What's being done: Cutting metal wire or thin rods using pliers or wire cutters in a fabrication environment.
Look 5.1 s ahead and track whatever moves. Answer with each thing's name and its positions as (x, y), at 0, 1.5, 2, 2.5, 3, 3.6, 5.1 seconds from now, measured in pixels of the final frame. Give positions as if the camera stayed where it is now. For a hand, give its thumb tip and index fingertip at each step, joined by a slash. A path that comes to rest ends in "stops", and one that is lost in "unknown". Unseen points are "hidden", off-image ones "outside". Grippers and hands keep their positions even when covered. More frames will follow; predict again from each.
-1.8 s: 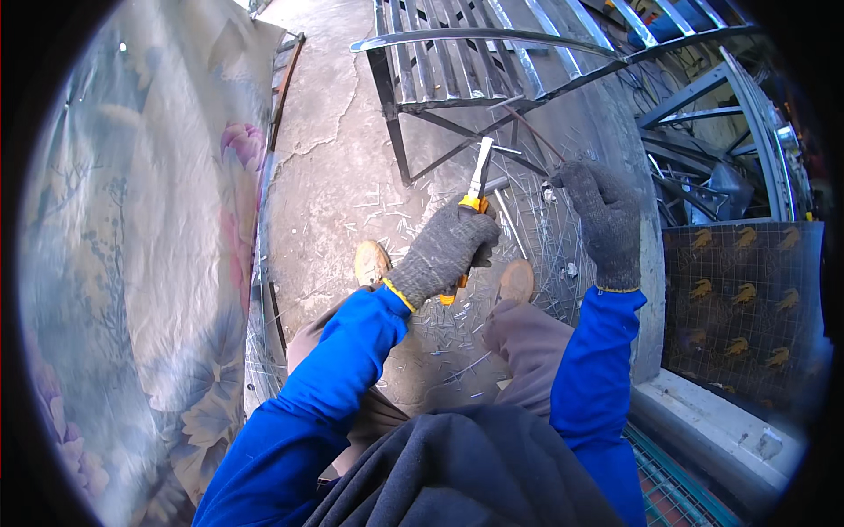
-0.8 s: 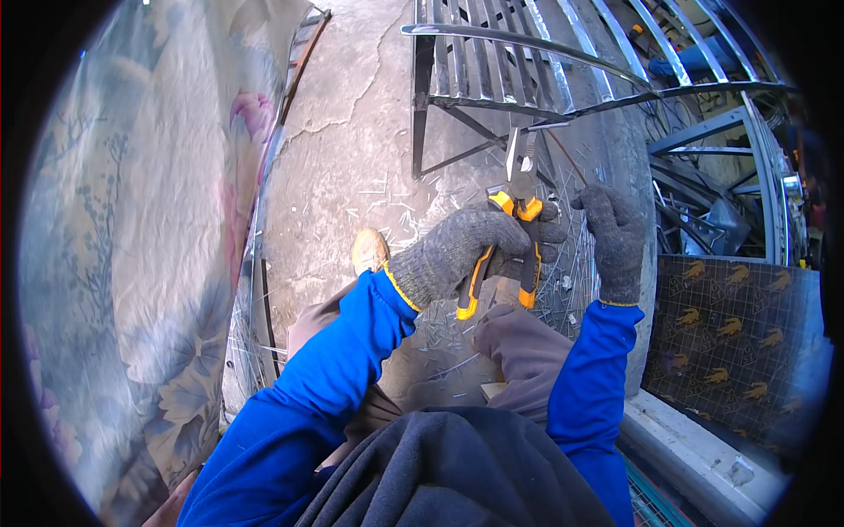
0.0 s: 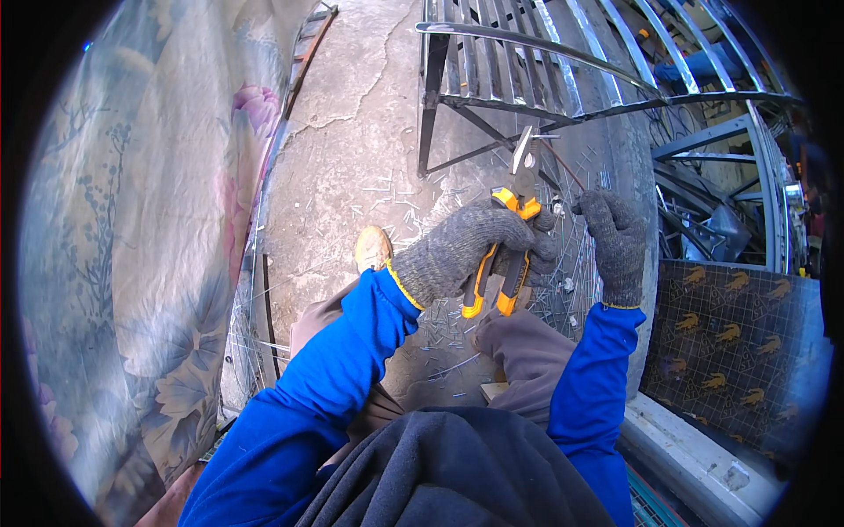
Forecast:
yellow and black pliers: (510, 219) (516, 254) (469, 191) (540, 129) (514, 92) stops
thin metal rod: (567, 169) (593, 172) (486, 207) (533, 111) (518, 112) (437, 157) (411, 181)
left hand: (523, 239)/(541, 235) (532, 246)/(543, 246) (447, 150)/(474, 175) (459, 148)/(485, 162) (450, 139)/(481, 156) (392, 90)/(417, 92) (351, 92)/(358, 69)
right hand: (587, 200)/(581, 198) (606, 194)/(600, 190) (469, 253)/(487, 208) (531, 138)/(530, 141) (490, 119)/(491, 119) (453, 176)/(449, 170) (443, 227)/(448, 236)

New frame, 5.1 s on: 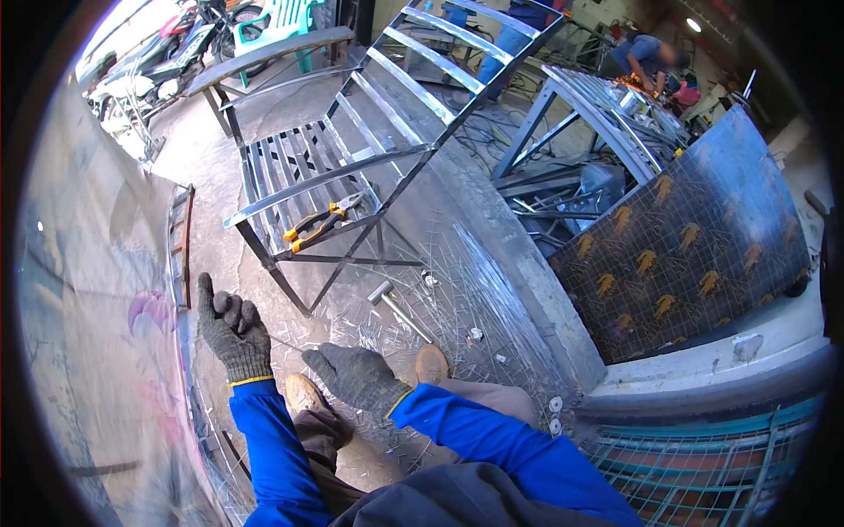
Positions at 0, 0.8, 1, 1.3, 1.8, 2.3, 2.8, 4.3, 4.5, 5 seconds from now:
thin metal rod: (274, 339) (272, 334) (272, 337) (271, 340) (268, 340) (266, 341) (238, 338) (236, 349) stops
left hand: (207, 292)/(205, 270) (192, 296)/(209, 301) stops
right hand: (310, 361)/(324, 363) (314, 356)/(320, 352) (312, 356)/(321, 357) (310, 365)/(316, 361) (320, 372)/(307, 357) (319, 374)/(305, 359) (317, 366)/(323, 364) (322, 373)/(316, 368) (321, 371)/(316, 365) (316, 376)/(313, 365)

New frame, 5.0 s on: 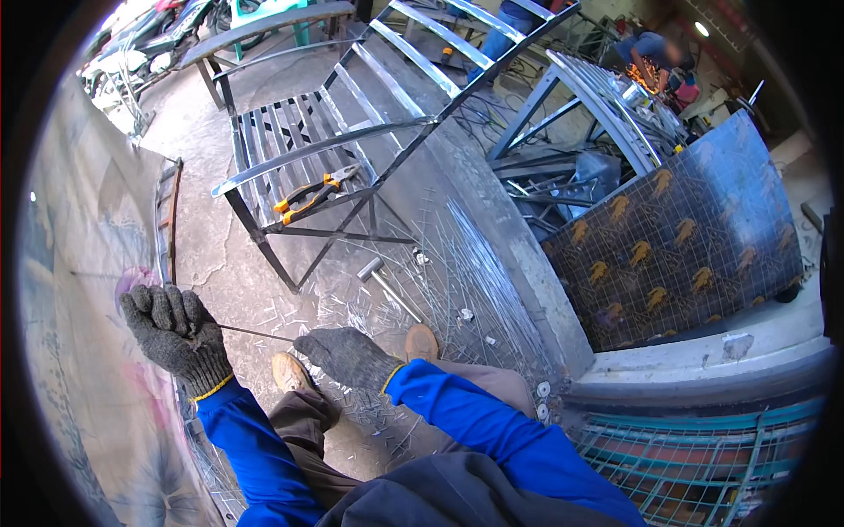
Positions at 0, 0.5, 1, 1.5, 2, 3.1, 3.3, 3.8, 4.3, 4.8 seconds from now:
thin metal rod: (222, 327) (214, 332) (207, 334) (211, 334) (205, 335) (201, 336) (202, 336) (208, 341) (204, 340) (198, 346)
left hand: (127, 296)/(146, 312) (118, 299)/(137, 320) (112, 307)/(131, 324) (111, 300)/(131, 318) (106, 308)/(123, 328) (97, 315)/(119, 336) (97, 314)/(120, 334) (98, 322)/(117, 344) (96, 321)/(117, 347) (90, 327)/(111, 352)
right hand: (305, 355)/(302, 343) (312, 359)/(309, 346) (307, 356)/(304, 345) (311, 369)/(299, 355) (316, 349)/(313, 343) (319, 349)/(313, 341) (320, 352)/(312, 342) (323, 348)/(317, 339) (320, 350)/(316, 343) (321, 359)/(310, 349)

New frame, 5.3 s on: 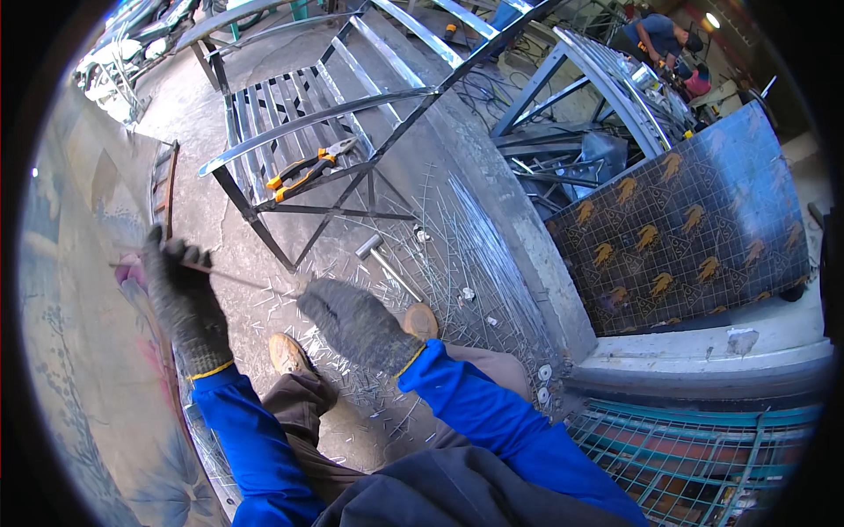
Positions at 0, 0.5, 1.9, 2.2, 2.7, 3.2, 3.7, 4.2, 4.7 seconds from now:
thin metal rod: (218, 273) (229, 277) (208, 318) (220, 320) (231, 334) (219, 312) (192, 225) (278, 216) (253, 258)
left hand: (154, 243)/(161, 229) (169, 242)/(178, 245) (111, 283)/(133, 301) (110, 272)/(132, 301) (114, 255)/(138, 301) (104, 275)/(137, 300) (191, 236)/(203, 221) (280, 231)/(292, 222) (247, 218)/(267, 202)
right hand: (305, 310)/(309, 297) (329, 302)/(326, 296) (308, 360)/(311, 369) (312, 367)/(315, 383) (315, 378)/(322, 394) (312, 347)/(313, 360) (287, 302)/(284, 296) (286, 316)/(292, 317) (281, 384)/(267, 349)

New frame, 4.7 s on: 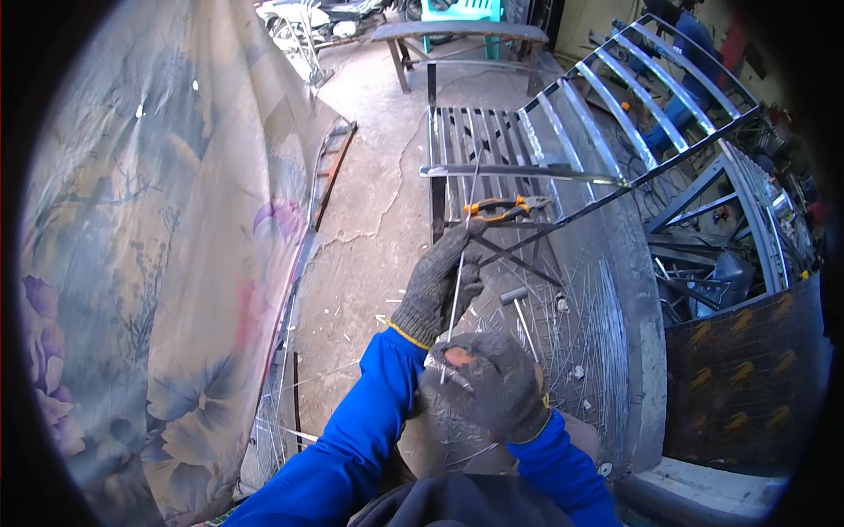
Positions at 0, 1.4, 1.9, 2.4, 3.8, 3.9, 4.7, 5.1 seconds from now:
thin metal rod: (460, 274) (432, 338) (429, 349) (427, 339) (390, 289) (392, 291) (387, 305) (385, 307)
left hand: (459, 237)/(477, 231) (391, 211)/(415, 212) (390, 240)/(385, 247) (397, 237)/(396, 240) (317, 214)/(329, 209) (319, 213)/(331, 212) (315, 214)/(327, 216) (315, 218)/(327, 219)
right hand: (439, 384)/(452, 352) (437, 462)/(442, 438) (433, 456)/(417, 428) (452, 444)/(426, 406) (456, 354)/(453, 354) (456, 354)/(453, 355) (446, 368)/(444, 365) (445, 370)/(442, 367)

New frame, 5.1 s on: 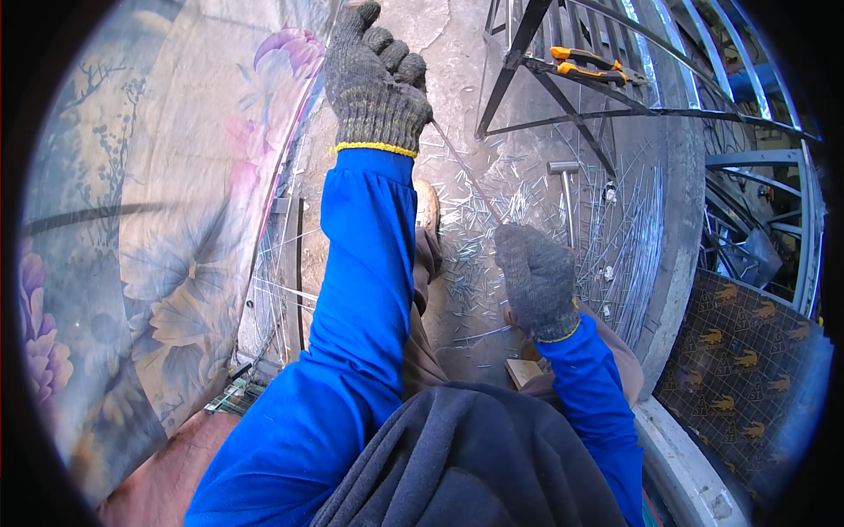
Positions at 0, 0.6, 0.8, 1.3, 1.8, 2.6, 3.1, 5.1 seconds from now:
thin metal rod: (443, 137) (430, 139) (432, 140) (425, 129) (513, 162) (522, 172) (510, 171) hidden
left hand: (350, 5)/(369, 8) (312, 21)/(326, 17) (318, 22)/(329, 21) (320, 22)/(336, 17) (456, 29)/(488, 45) (474, 35)/(505, 56) (468, 33)/(499, 51) (545, 42)/(556, 94)
right hand: (505, 242)/(500, 235) (507, 232)/(503, 240) (510, 231)/(511, 243) (508, 240)/(504, 226) (513, 214)/(508, 195) (520, 209)/(519, 209) (505, 211)/(507, 208) (548, 203)/(536, 198)

